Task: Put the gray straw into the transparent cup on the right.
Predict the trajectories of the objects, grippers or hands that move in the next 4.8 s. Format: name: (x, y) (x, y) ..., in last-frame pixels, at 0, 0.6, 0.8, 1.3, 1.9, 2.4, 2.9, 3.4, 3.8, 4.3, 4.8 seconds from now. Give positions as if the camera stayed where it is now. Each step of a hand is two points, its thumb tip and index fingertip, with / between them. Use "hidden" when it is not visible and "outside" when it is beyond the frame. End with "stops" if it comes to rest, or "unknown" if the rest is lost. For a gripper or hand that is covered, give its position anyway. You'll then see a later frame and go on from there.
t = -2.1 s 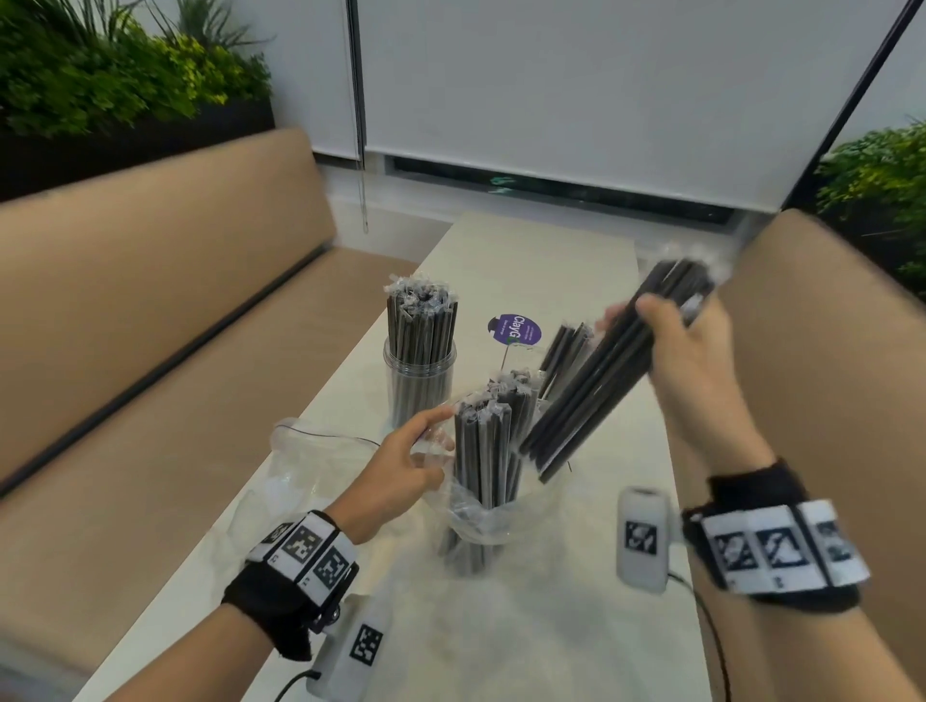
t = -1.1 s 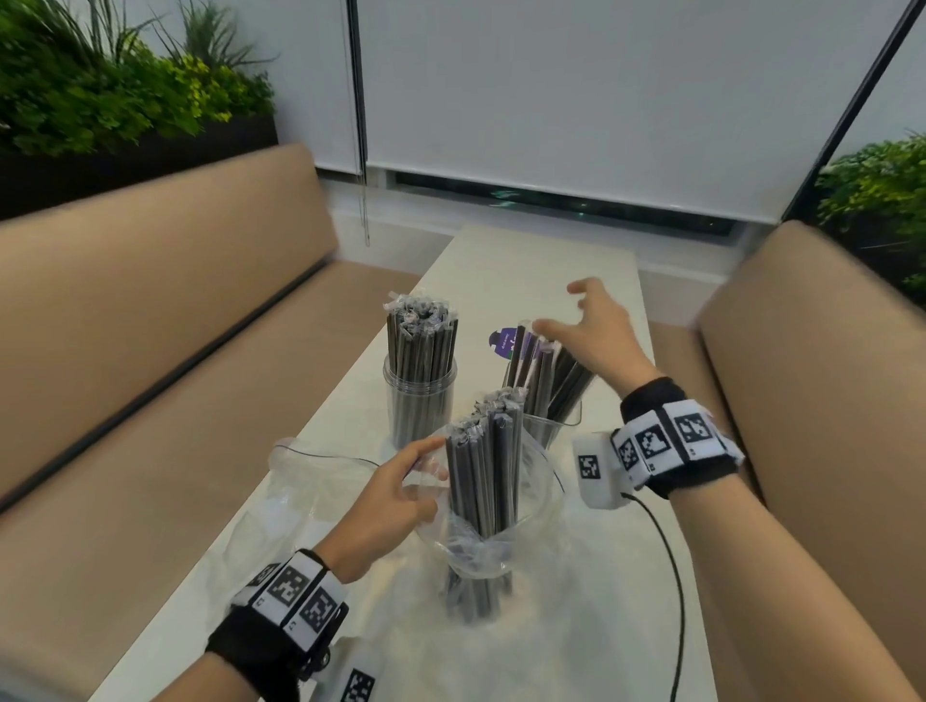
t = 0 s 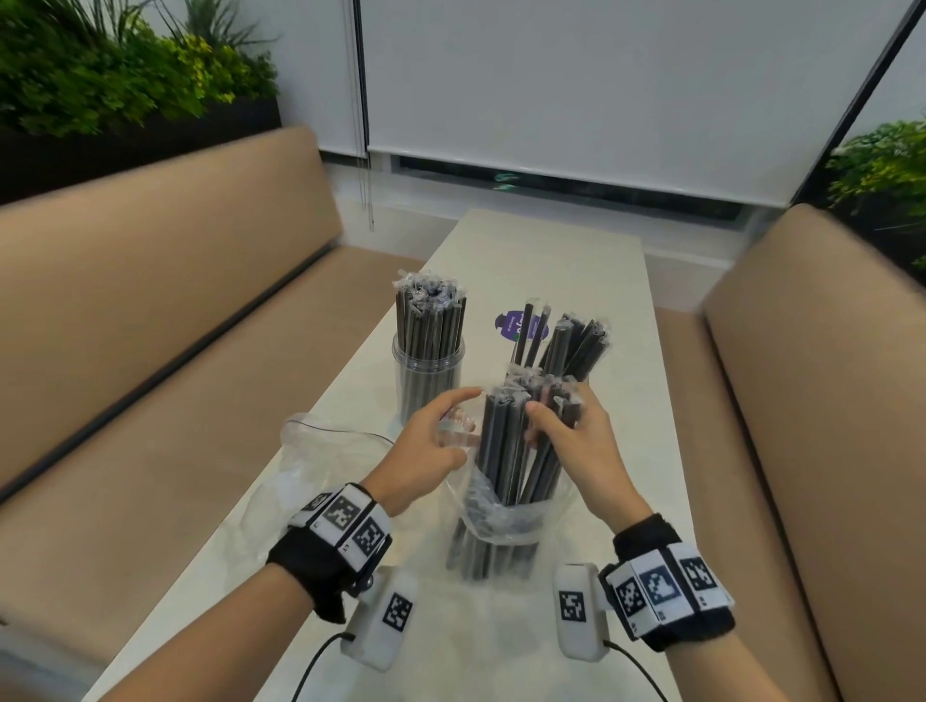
bunch of gray wrapped straws: (543, 470) (581, 422) (662, 328) (568, 349) (569, 368) (569, 368) hidden hidden hidden hidden hidden
bunch of gray wrapped straws: hidden hidden hidden hidden (496, 466) (504, 473) (543, 421) (693, 200) (640, 305) (551, 359) (553, 361)
left hand: (457, 461)/(489, 391) (459, 458)/(488, 389) (457, 459)/(486, 391) (455, 456)/(482, 389) (451, 460)/(478, 392) (460, 469)/(487, 400) (458, 456)/(478, 388) (446, 455)/(472, 386) (442, 458)/(467, 388) (450, 462)/(473, 392) (443, 456)/(466, 389)
right hand: (532, 404)/(539, 390) (604, 340)/(604, 335) (710, 225)/(693, 227) (577, 284)/(580, 281) (563, 275)/(592, 246) (494, 424)/(527, 388) (557, 366)/(564, 341) (757, 110)/(785, 81) (676, 239)/(715, 225) (540, 330)/(549, 303) (566, 340)/(562, 349)

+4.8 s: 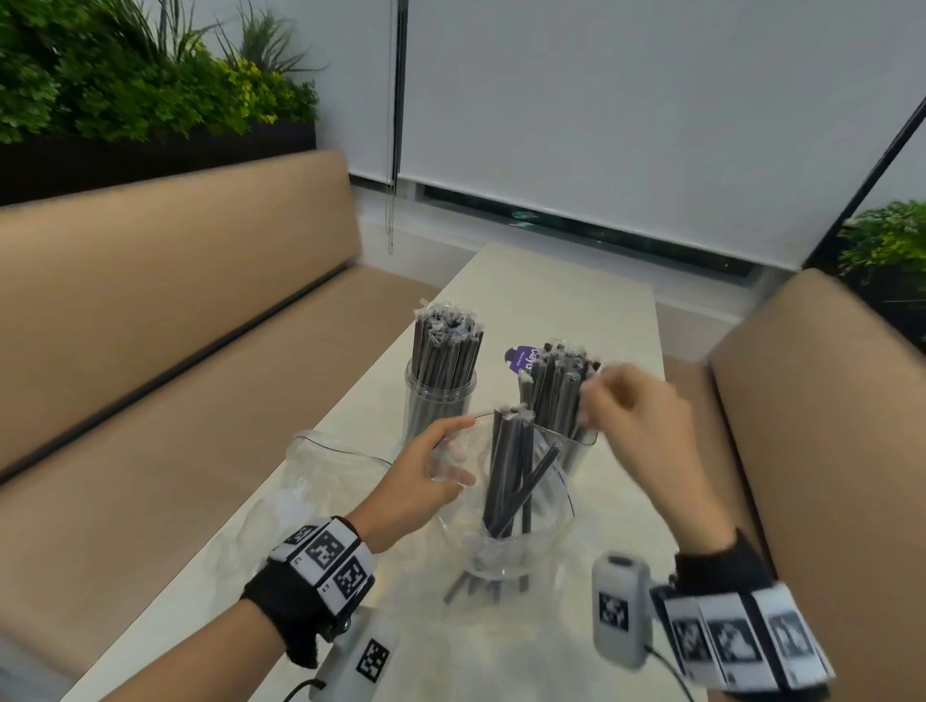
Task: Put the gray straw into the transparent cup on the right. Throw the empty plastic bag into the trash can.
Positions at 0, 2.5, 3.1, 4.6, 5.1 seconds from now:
small bunch of gray wrapped straws: (506, 492) hidden (582, 399) hidden hidden
clear plastic zip bag: (503, 543) (497, 610) (497, 610) (497, 610) (493, 663)

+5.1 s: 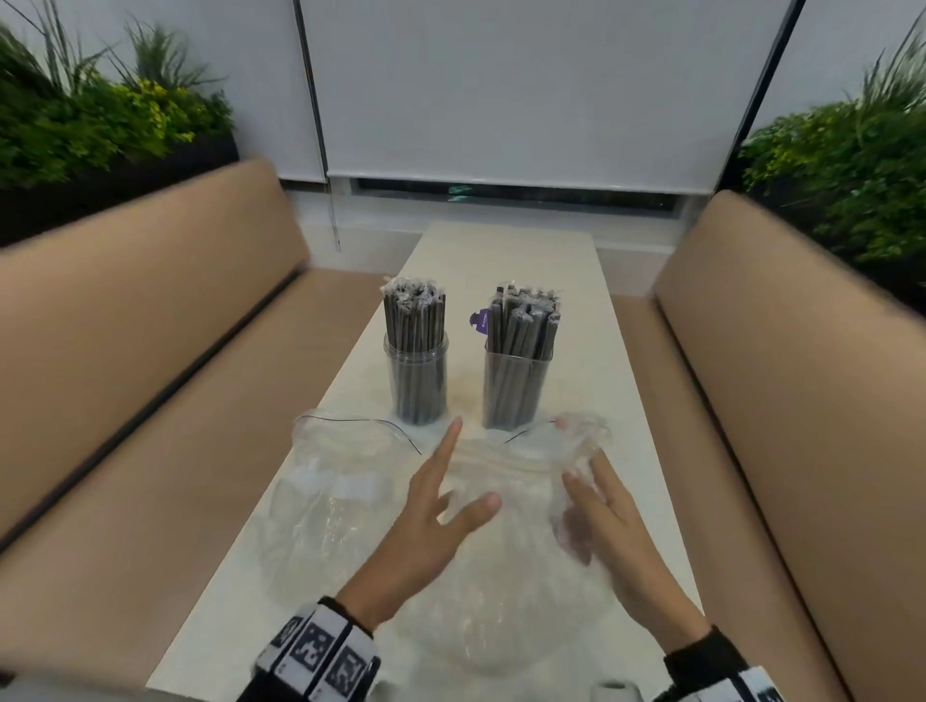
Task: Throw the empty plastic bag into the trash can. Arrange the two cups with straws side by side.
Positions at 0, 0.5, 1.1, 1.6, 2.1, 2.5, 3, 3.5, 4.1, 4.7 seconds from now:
clear plastic zip bag: (506, 543) (362, 485) (260, 457) (195, 521) (216, 568) (232, 603) (252, 645) hidden hidden hidden
clear plastic zip bag with white label: (333, 504) (322, 486) (250, 463) (195, 530) (214, 573) (229, 606) (247, 647) hidden hidden hidden
round transparent cup of straws: (417, 363) (417, 363) (417, 363) (417, 363) (417, 363) (417, 363) (417, 363) (417, 363) (416, 366) (446, 337)
square transparent cup of straws: (517, 371) (517, 371) (517, 371) (517, 371) (517, 371) (517, 371) (517, 371) (517, 371) (520, 378) (520, 349)
left hand: (503, 494)/(467, 416) (315, 409)/(274, 353) (196, 459)/(196, 461) (98, 524)/(111, 508) unknown
right hand: (558, 468)/(552, 429) (370, 462)/(440, 433) (212, 448)/(286, 410) (145, 530)/(160, 520) unknown

